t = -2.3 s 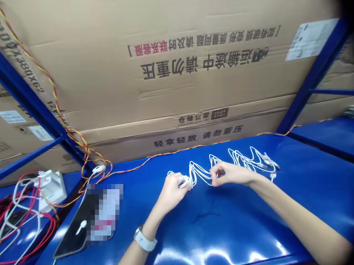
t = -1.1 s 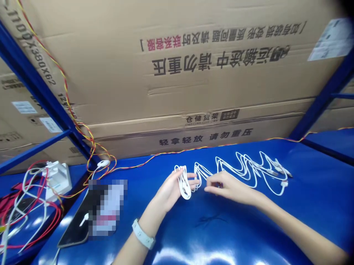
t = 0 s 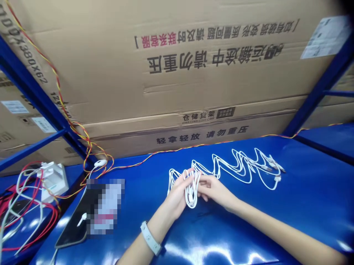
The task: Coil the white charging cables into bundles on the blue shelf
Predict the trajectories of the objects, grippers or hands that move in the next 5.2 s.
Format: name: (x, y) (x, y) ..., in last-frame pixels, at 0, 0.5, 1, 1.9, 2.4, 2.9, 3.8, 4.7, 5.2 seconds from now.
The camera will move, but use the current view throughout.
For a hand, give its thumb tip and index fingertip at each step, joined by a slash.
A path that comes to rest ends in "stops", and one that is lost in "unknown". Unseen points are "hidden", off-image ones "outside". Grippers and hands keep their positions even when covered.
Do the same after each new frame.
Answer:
white charging cable: (191, 189) (193, 181) (205, 167) (217, 169) (215, 168) (208, 167) (203, 166) (188, 166) (177, 168)
bunch of loose white cables: (231, 166) (231, 166) (231, 166) (232, 169) (230, 169) (221, 167) (214, 167) stops
left hand: (194, 176)/(194, 169) (181, 172)/(188, 168) (169, 165)/(174, 160) (174, 175)/(171, 176) (167, 178)/(167, 170) (156, 173)/(157, 169) (153, 168)/(154, 168) (155, 157)/(155, 156) (164, 156)/(169, 158)
right hand: (192, 188)/(189, 188) (205, 168)/(206, 176) (242, 144)/(239, 149) unknown

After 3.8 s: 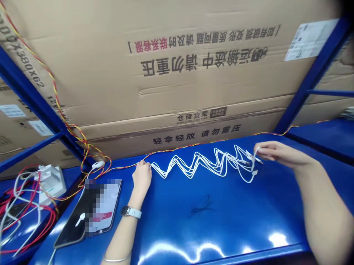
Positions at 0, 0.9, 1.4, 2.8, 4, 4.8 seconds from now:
white charging cable: (198, 163) (183, 164) (173, 166) (179, 175) (187, 181) (193, 190)
left hand: (150, 167)/(151, 167) (151, 156)/(152, 155) (159, 155)/(165, 157) (175, 164)/(175, 166) (189, 171)/(187, 173) unknown
right hand: (256, 149)/(258, 155) (232, 146)/(231, 140) (181, 169)/(184, 171) (194, 166)/(194, 169) (219, 165)/(217, 167) (197, 170)/(196, 171)

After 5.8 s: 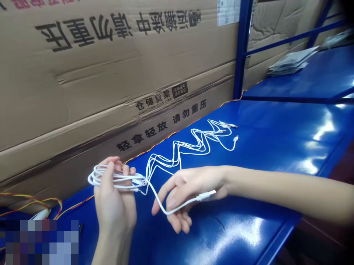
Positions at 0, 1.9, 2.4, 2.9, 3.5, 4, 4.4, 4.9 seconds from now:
white charging cable: (122, 180) (169, 180) (175, 172) (153, 166) (150, 167) (162, 171) (158, 171) (184, 184)
black twist tie: hidden hidden hidden hidden (186, 196) (168, 168) (164, 170) (180, 179)
left hand: (116, 160)/(116, 160) (176, 183)/(178, 193) (179, 178)/(177, 172) (161, 170)/(165, 177) (158, 167)/(159, 176) (166, 166)/(170, 175) (159, 163)/(165, 173) (183, 187)/(186, 204)
right hand: (166, 208)/(156, 216) (170, 185)/(169, 182) (167, 160)/(170, 166) (179, 175)/(181, 173) (191, 188)/(192, 196) (168, 166)/(170, 170) (166, 169)/(168, 169) (181, 176)/(183, 180)

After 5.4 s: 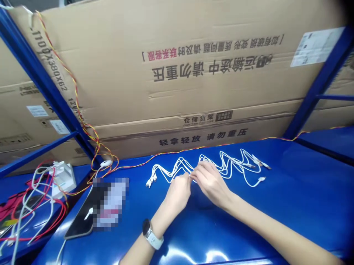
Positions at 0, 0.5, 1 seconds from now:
black twist tie: (195, 181) (192, 175) (188, 173)
left hand: (190, 176)/(192, 182) (192, 170)/(195, 180) (187, 168)/(189, 175)

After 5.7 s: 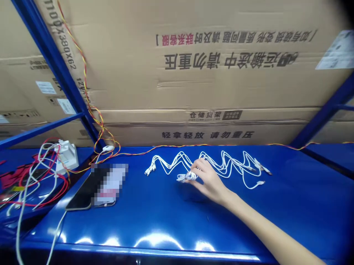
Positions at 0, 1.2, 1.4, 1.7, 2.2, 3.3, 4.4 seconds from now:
white charging cable: (188, 177) (186, 177) (186, 177) (193, 169) (189, 174) (135, 173) (135, 174)
white charging cable: hidden hidden hidden hidden hidden (197, 164) (182, 163)
black twist tie: (187, 177) (186, 177) (185, 177) (190, 170) (188, 174) hidden (136, 172)
right hand: (186, 179)/(190, 178) (186, 180)/(190, 178) (186, 179)/(189, 178) (189, 171)/(193, 174) (188, 173)/(194, 181) (192, 169)/(190, 168) (194, 171)/(193, 174)

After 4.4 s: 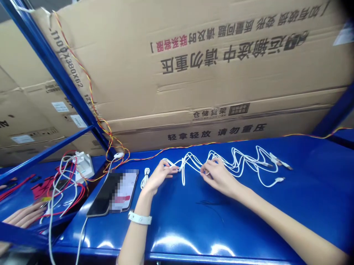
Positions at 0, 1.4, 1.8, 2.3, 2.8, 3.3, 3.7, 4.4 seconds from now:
white charging cable: (191, 165) (192, 169) (196, 168) (202, 167) (196, 166) (193, 170) (199, 170) (187, 164)
left hand: (173, 166)/(171, 167) (166, 158)/(169, 159) (173, 154)/(176, 153) (194, 157)/(200, 161) (172, 151)/(176, 156) (174, 150)/(178, 157) (205, 160)/(200, 158) (178, 150)/(181, 152)
right hand: (204, 172)/(203, 175) (204, 169)/(202, 168) (205, 165)/(207, 167) (203, 172)/(201, 166) (217, 159)/(216, 163) (215, 172)/(217, 173) (210, 160)/(210, 164) (212, 158)/(212, 161)

